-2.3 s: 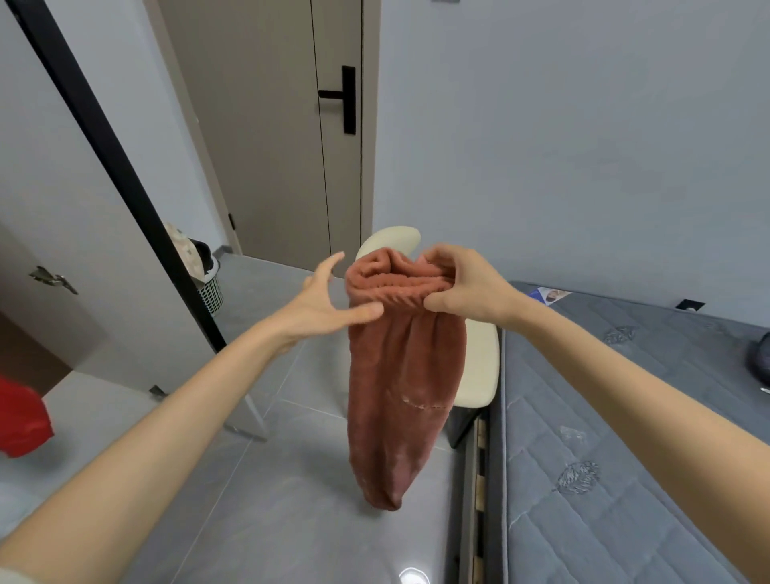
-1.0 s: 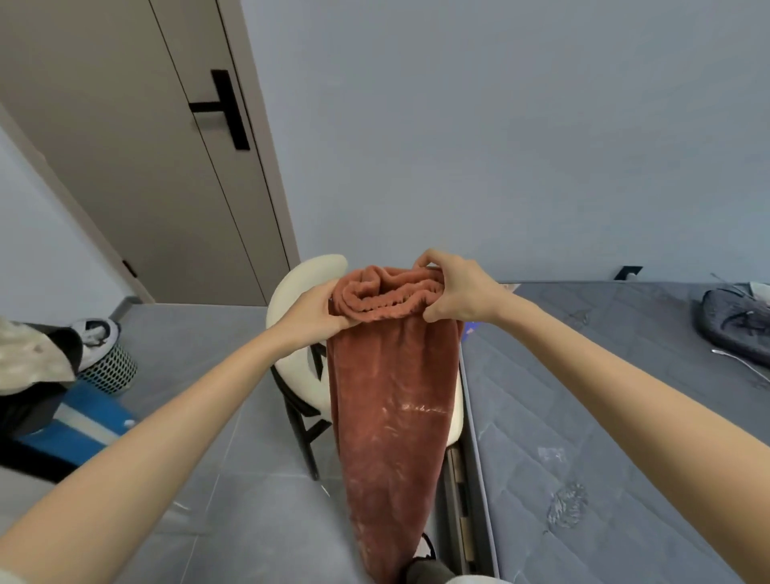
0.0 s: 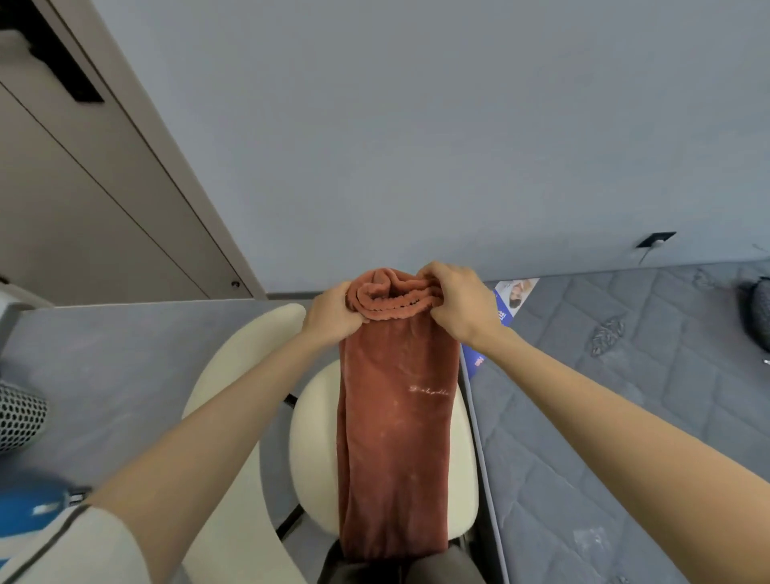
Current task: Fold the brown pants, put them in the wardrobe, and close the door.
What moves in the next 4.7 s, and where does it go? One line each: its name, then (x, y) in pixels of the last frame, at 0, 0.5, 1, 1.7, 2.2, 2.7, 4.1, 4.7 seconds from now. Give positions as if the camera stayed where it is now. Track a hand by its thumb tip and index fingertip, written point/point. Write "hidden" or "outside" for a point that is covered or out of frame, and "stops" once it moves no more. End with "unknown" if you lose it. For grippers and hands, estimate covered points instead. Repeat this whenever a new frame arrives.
brown fleece pants: (397, 415) (394, 426) (395, 441) (395, 441) (392, 443) (390, 445) stops
left hand: (371, 313)/(367, 294) (360, 368)/(375, 353) (377, 416)/(349, 422) (384, 407)/(378, 378) (381, 410)/(372, 385) (369, 392)/(372, 365) (348, 448)/(363, 430) (380, 416)/(372, 390)
right hand: (443, 301)/(422, 276) (433, 378)/(423, 356) (422, 449)/(410, 436) (411, 413)/(402, 382) (400, 416)/(399, 388) (416, 387)/(412, 367) (428, 458)/(413, 437) (400, 420)/(398, 392)

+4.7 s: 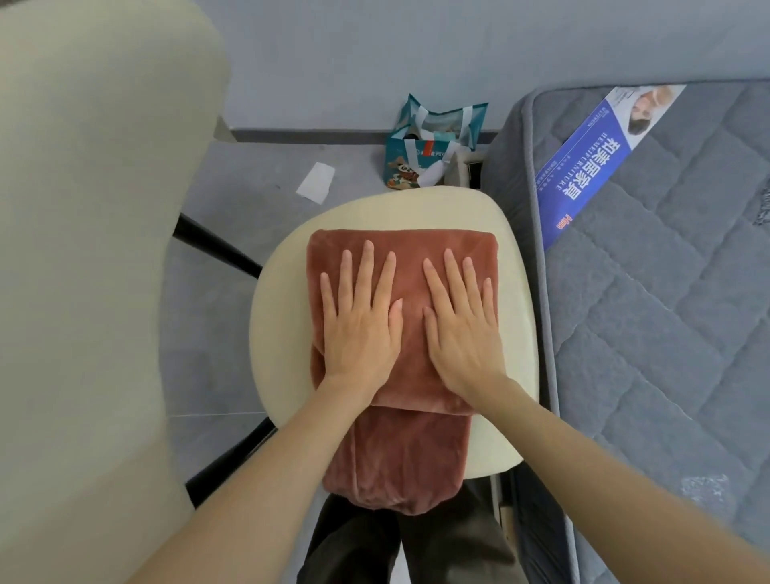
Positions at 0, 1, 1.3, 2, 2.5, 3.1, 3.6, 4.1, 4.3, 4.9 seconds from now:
brown fleece pants: (407, 355) (396, 361) (397, 319) (397, 254) (395, 279) (398, 278) (395, 280) (421, 337) (446, 371) hidden
left hand: (396, 301)/(384, 256) (368, 304)/(367, 259) (368, 251)/(346, 201) (319, 317)/(318, 269) (385, 251)/(383, 210) (387, 239)/(326, 187) (379, 237)/(322, 205) (387, 298)/(304, 255) (410, 342)/(263, 252) unknown
right hand: (431, 308)/(431, 262) (432, 296)/(436, 254) (447, 225)/(450, 188) (447, 321)/(440, 290) (416, 262)/(421, 217) (402, 260)/(465, 214) (398, 252)/(449, 203) unknown

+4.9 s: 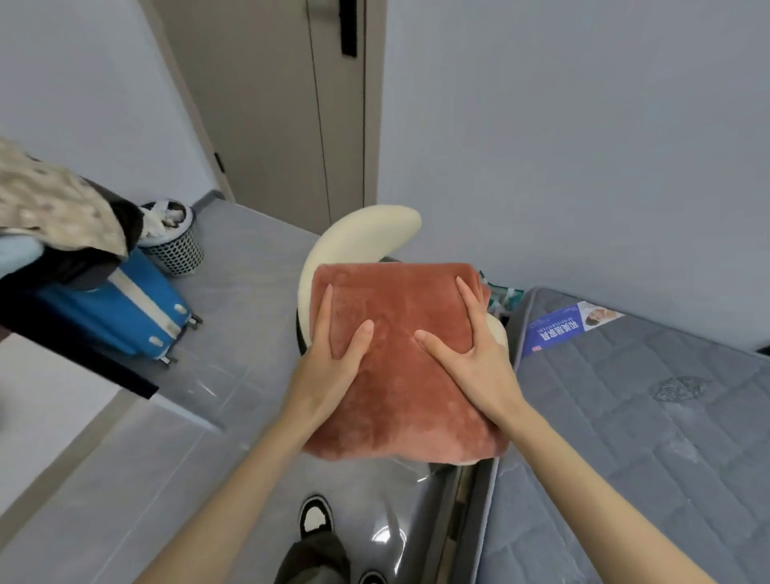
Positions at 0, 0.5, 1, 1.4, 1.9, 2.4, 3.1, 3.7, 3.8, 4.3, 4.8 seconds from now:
brown fleece pants: (401, 361) outside hidden hidden hidden hidden hidden hidden hidden hidden hidden
left hand: (370, 321)/(329, 279) outside unknown
right hand: (416, 333)/(460, 273) outside unknown

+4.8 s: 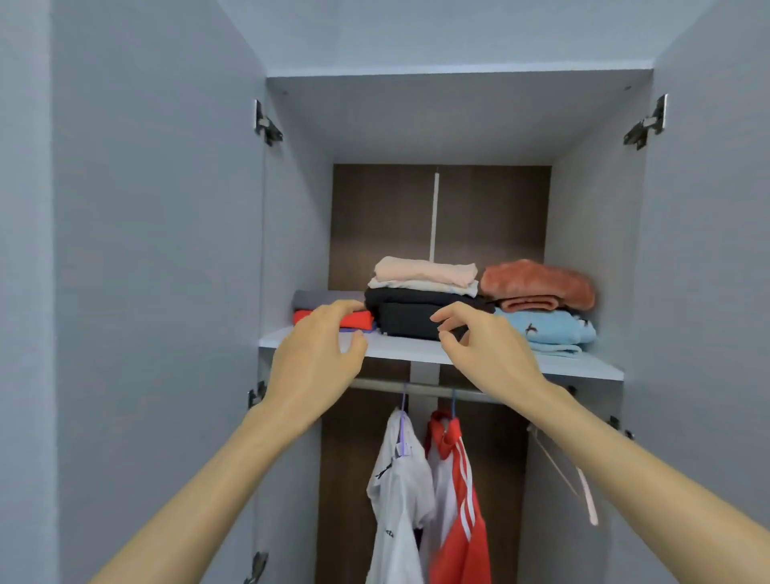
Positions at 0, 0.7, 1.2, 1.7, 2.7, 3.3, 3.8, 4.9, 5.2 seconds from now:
plain white wardrobe door: (156, 313) (156, 313) (128, 378) (237, 344) (332, 318) (326, 353) stops
white wardrobe door with black handle: (710, 325) (710, 325) (710, 325) (710, 325) (710, 325) (710, 325) (710, 325) (746, 420) (646, 396)
left hand: (356, 329)/(360, 298) (20, 428)/outside (61, 440)/(68, 367) (252, 437)/(248, 367) (394, 379)/(398, 336) (404, 372)/(403, 331) (554, 431)/(538, 354) outside (723, 534)/(694, 470)
right hand: (442, 329)/(432, 315) outside/(44, 238) (44, 297)/(37, 205) (262, 302)/(294, 231) (425, 298)/(430, 265) (454, 315)/(454, 300) (662, 353)/(647, 326) outside (736, 428)/(697, 363)

